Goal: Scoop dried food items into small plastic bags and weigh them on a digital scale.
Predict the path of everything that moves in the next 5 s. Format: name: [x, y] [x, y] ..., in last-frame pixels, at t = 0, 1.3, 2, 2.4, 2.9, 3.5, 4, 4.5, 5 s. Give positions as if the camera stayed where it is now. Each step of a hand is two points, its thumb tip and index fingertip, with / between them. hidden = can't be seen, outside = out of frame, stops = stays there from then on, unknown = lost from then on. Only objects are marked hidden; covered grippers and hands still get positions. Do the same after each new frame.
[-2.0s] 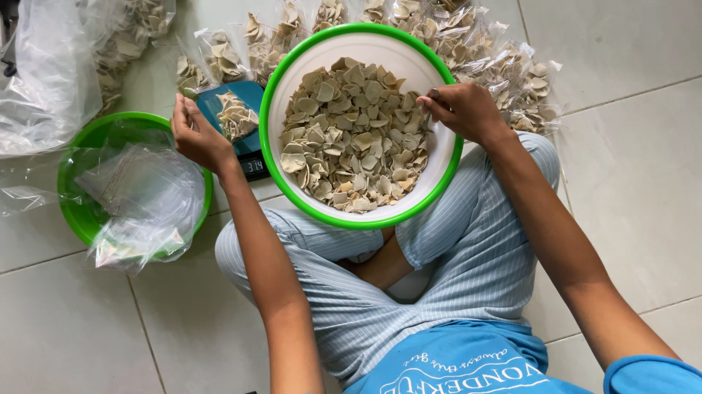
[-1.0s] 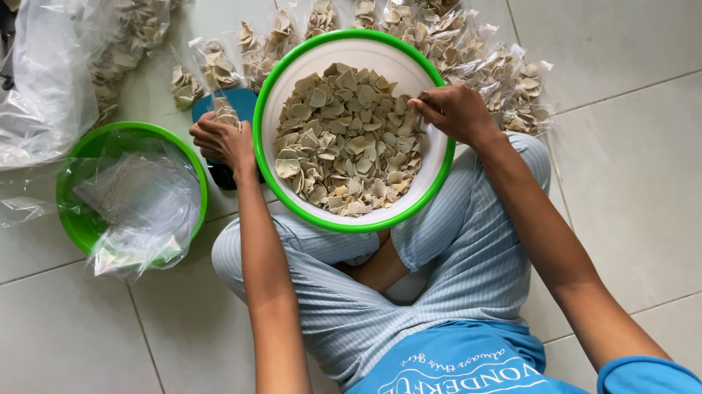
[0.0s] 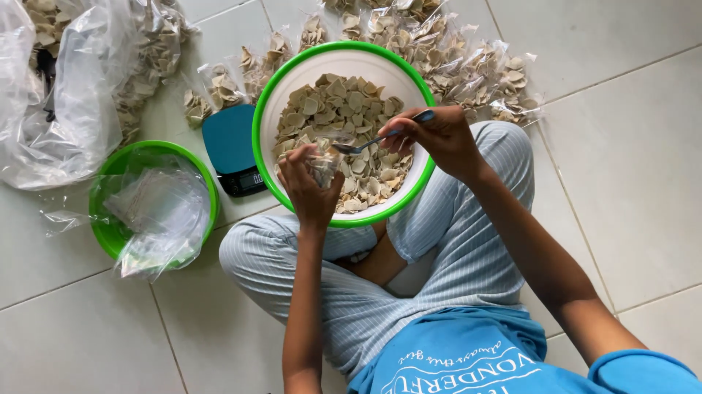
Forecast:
small clear bag of dried chips: [320, 164] [229, 121] [233, 131] [233, 131] [237, 128] [278, 6] outside outside outside
metal spoon: [373, 141] [421, 119] [418, 119] [417, 119] [418, 119] [353, 97] [353, 75] [356, 73] [362, 85]
left hand: [335, 175]/[313, 149] [246, 126]/[217, 121] [210, 117]/[173, 118] [189, 132]/[167, 127] [235, 126]/[227, 125] [264, 1]/outside outside outside [194, 140]/[188, 133]
right hand: [395, 119]/[385, 129] [427, 105]/[425, 115] [425, 103]/[424, 112] [425, 102]/[424, 113] [425, 105]/[426, 113] [345, 104]/[371, 120] [341, 83]/[365, 100] [343, 80]/[365, 100] [349, 90]/[364, 106]

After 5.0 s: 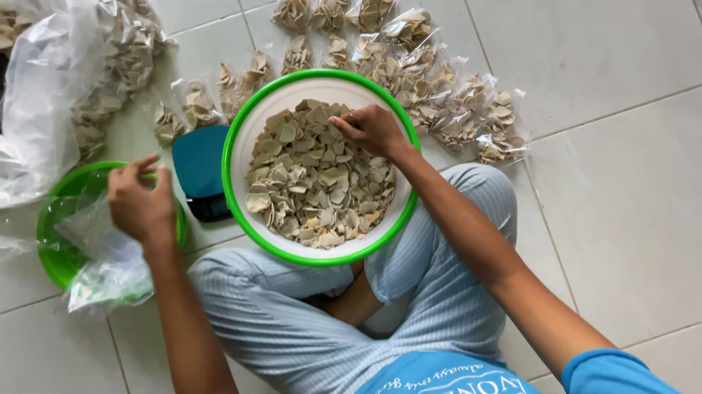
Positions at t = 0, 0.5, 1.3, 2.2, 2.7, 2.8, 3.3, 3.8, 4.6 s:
small clear bag of dried chips: hidden hidden [98, 244] [61, 228] [299, 217] [324, 234] [328, 254] [333, 253] [355, 264]
metal spoon: [344, 119] [350, 138] hidden hidden hidden hidden [384, 193] stops
left hand: [159, 168]/[153, 161] [146, 262]/[141, 253] [116, 262]/[105, 244] [66, 222]/[63, 226] [294, 242]/[290, 248] [325, 252]/[316, 256] [346, 267]/[331, 271] [341, 257]/[335, 250] [341, 246]/[348, 251]
right hand: [331, 123]/[347, 139] [338, 145]/[344, 149] [351, 188]/[355, 192] [382, 200]/[392, 202] [359, 235]/[354, 220] [345, 249]/[339, 225] [334, 266]/[322, 252] [339, 256]/[329, 246] [349, 283]/[331, 212]

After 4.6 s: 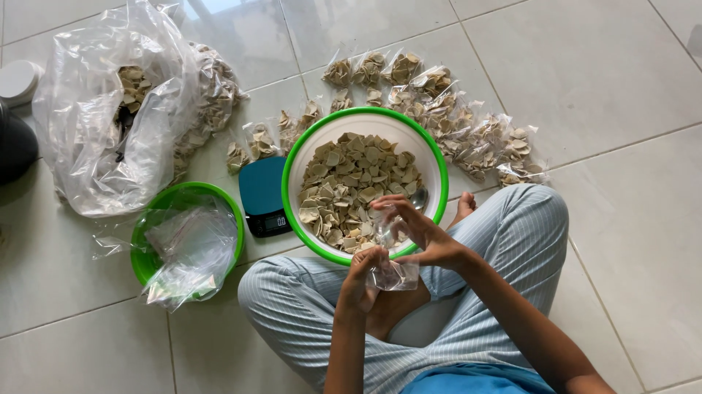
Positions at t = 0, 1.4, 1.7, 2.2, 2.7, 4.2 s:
small clear bag of dried chips: [393, 257] [387, 216] [382, 218] [324, 222] [350, 223] [345, 214]
left hand: [379, 248]/[385, 255] [377, 219]/[381, 208] [350, 220]/[332, 196] [302, 221]/[308, 235] [332, 216]/[334, 227] [323, 207]/[327, 221]
right hand: [390, 263]/[376, 205] [380, 242]/[371, 226] [371, 248]/[360, 224] [381, 225]/[366, 227] [388, 228]/[384, 227] [426, 198]/[432, 195]

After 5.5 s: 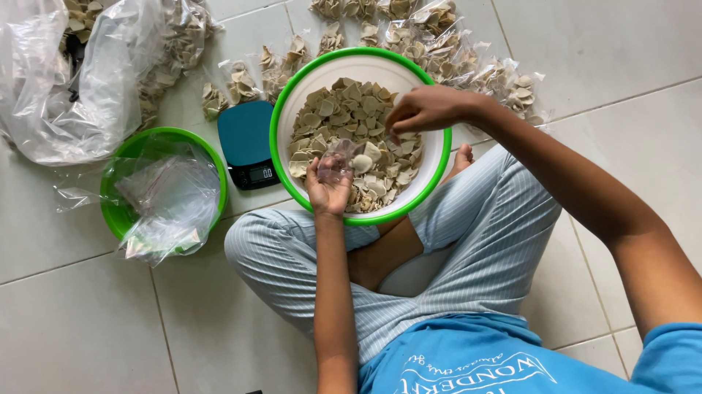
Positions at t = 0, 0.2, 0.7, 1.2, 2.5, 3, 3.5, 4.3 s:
metal spoon: [384, 142] [343, 135] [380, 149] hidden [383, 111] hidden hidden [389, 103]
left hand: [316, 159]/[322, 168] [317, 156]/[326, 158] [310, 157]/[321, 162] [310, 158]/[323, 162] [311, 155]/[320, 162] [309, 156]/[320, 164] [310, 158]/[318, 170] [325, 169]/[324, 144]
right hand: [394, 134]/[396, 148] [369, 125]/[367, 133] [397, 146]/[394, 144] [394, 182]/[399, 185] [400, 109]/[409, 111] [402, 178]/[407, 176] [394, 163]/[413, 168] [400, 94]/[415, 103]

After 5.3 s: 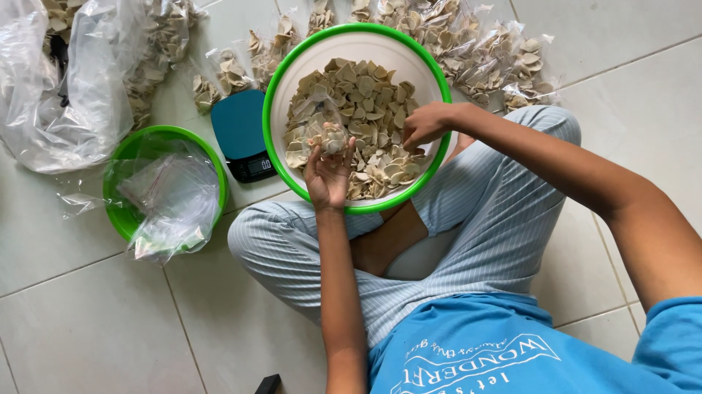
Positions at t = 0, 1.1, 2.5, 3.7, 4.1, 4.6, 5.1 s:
metal spoon: hidden [321, 64] hidden [376, 131] [389, 150] [394, 154] [322, 94]
right hand: [406, 152]/[423, 152] [347, 59]/[352, 60] [401, 155]/[399, 158] [401, 133]/[391, 126] [399, 155]/[404, 157] [400, 139]/[414, 148] [345, 86]/[357, 91]

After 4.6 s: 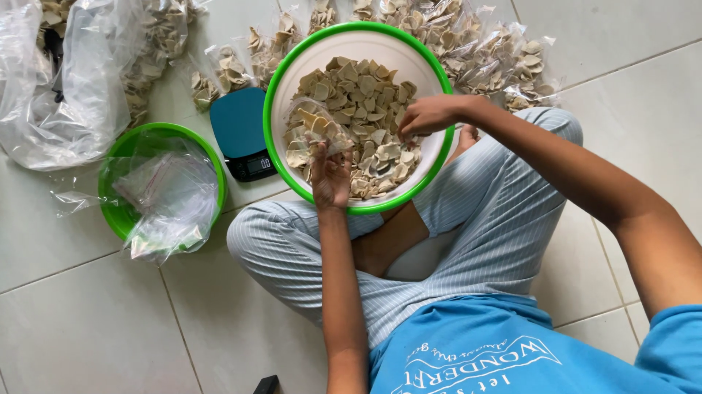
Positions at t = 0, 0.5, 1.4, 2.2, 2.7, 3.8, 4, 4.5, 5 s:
small clear bag of dried chips: [319, 127] [329, 129] [306, 137] [322, 116] [224, 85] [243, 112] [242, 112] [243, 112] [236, 80]
metal spoon: [395, 154] [325, 93] [387, 111] [421, 129] hidden hidden hidden hidden hidden
left hand: [320, 147]/[317, 135] [328, 151]/[326, 139] [327, 154]/[289, 136] [337, 128]/[310, 115] [227, 96]/[197, 83] [230, 119]/[203, 108] [223, 120]/[199, 107] [238, 119]/[213, 113] [236, 94]/[222, 86]
right hand: [402, 139]/[415, 149] [347, 86]/[360, 91] [411, 113]/[409, 109] [426, 124]/[436, 126] [426, 122]/[437, 126] stops

